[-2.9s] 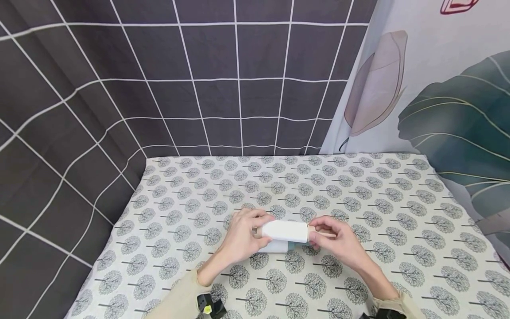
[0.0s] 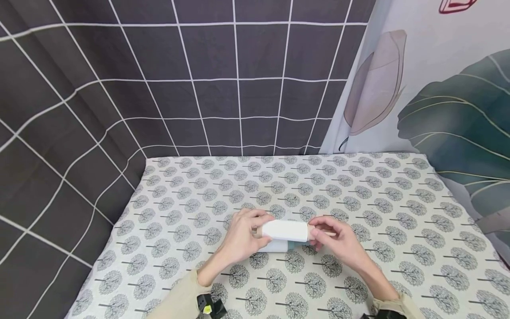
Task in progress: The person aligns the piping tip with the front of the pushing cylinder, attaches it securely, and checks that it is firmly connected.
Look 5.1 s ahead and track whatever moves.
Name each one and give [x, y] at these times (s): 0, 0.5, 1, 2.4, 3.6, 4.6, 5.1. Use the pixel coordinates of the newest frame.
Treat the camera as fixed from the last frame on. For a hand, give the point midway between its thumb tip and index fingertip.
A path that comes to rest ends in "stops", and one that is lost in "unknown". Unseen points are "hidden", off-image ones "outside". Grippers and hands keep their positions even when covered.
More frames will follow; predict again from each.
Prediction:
white piping cylinder with beige ends: [284, 230] [283, 230] [283, 230] [283, 230] [283, 230] [284, 229] [283, 220]
beige piping tip: [314, 232] [315, 232] [315, 231] [315, 232] [315, 232] [315, 230] [314, 221]
right hand: [314, 230] [316, 234] [315, 236] [313, 232] [314, 234] [315, 231] [321, 221]

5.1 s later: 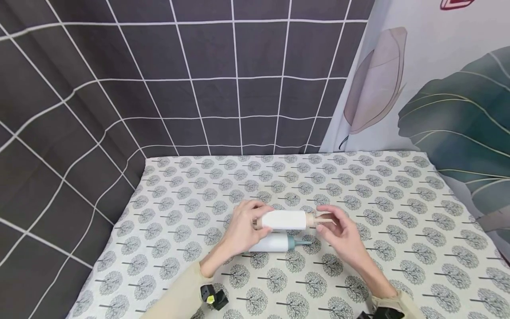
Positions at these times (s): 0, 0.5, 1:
right hand: [321, 220] [334, 215] [335, 216]

